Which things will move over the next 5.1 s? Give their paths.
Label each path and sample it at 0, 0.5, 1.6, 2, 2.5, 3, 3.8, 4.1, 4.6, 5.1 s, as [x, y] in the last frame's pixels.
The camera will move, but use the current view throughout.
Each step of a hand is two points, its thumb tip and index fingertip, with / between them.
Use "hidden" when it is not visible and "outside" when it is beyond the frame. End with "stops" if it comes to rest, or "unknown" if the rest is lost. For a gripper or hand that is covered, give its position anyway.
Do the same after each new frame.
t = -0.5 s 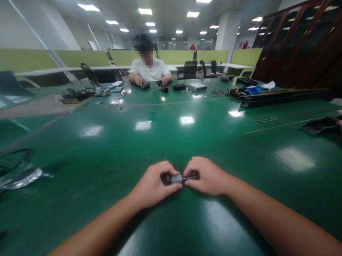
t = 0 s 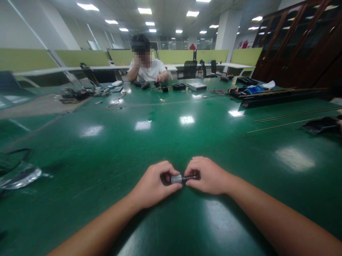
right hand: [188, 183]/[187, 180] [190, 183]/[189, 180] [192, 182]/[193, 179] [194, 181]/[194, 179] [197, 181]/[197, 179] [200, 180]/[200, 177] [188, 182]/[186, 179] [186, 182]/[185, 180] stops

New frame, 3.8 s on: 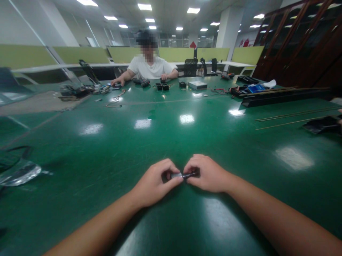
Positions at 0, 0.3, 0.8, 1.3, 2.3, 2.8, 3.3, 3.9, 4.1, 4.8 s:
left hand: [181, 178]/[179, 177] [181, 181]/[180, 177] [180, 186]/[179, 178] [180, 185]/[178, 179] [180, 185]/[178, 178] [181, 185]/[178, 178] [180, 185]/[178, 178] [179, 185]/[177, 179] [180, 185]/[177, 178] [181, 178]/[180, 175]
right hand: [189, 180]/[187, 177] [187, 180]/[186, 178] [186, 181]/[184, 178] [186, 181]/[186, 179] [192, 180]/[192, 177] [196, 179]/[195, 177] [197, 177]/[196, 174] [202, 174]/[201, 172] [200, 175]/[199, 173] [185, 180]/[183, 177]

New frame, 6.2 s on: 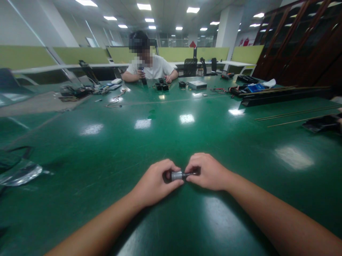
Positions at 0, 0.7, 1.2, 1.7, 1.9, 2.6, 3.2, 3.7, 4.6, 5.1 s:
right hand: [188, 178]/[186, 176] [193, 178]/[190, 176] [199, 175]/[197, 173] [204, 172]/[203, 169] [202, 174]/[200, 171] [186, 177]/[184, 173] [188, 177]/[184, 171] [185, 178]/[184, 176] [190, 177]/[188, 175] [193, 177]/[191, 174]

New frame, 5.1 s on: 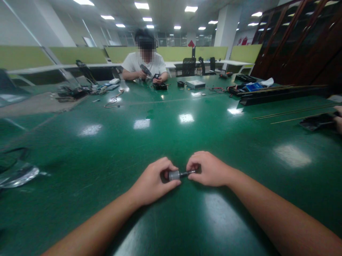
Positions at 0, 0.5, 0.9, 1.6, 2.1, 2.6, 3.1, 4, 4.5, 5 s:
right hand: [191, 177]/[189, 174] [193, 177]/[192, 174] [194, 176]/[193, 174] [197, 175]/[195, 173] [201, 173]/[198, 171] [186, 178]/[186, 175] [184, 182]/[179, 173] [180, 179]/[179, 176] [183, 179]/[182, 177] [184, 179]/[183, 178]

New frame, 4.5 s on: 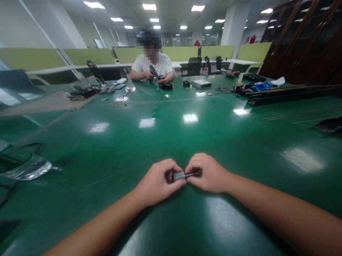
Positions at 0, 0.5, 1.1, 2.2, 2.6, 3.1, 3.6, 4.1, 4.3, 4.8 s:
right hand: [189, 179]/[188, 177] [190, 180]/[189, 178] [194, 180]/[192, 177] [204, 176]/[205, 172] [199, 177]/[201, 173] [189, 181]/[185, 176] [190, 176]/[186, 174] stops

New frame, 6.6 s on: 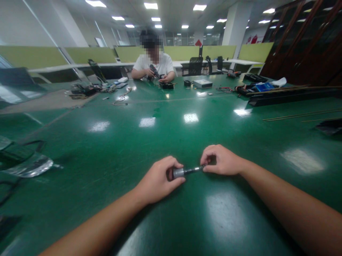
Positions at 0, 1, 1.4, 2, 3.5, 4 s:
right hand: [205, 169]/[203, 168] [189, 176]/[183, 170] [189, 176]/[186, 170] [188, 176]/[185, 173] [191, 175]/[191, 173] [193, 173]/[192, 170]

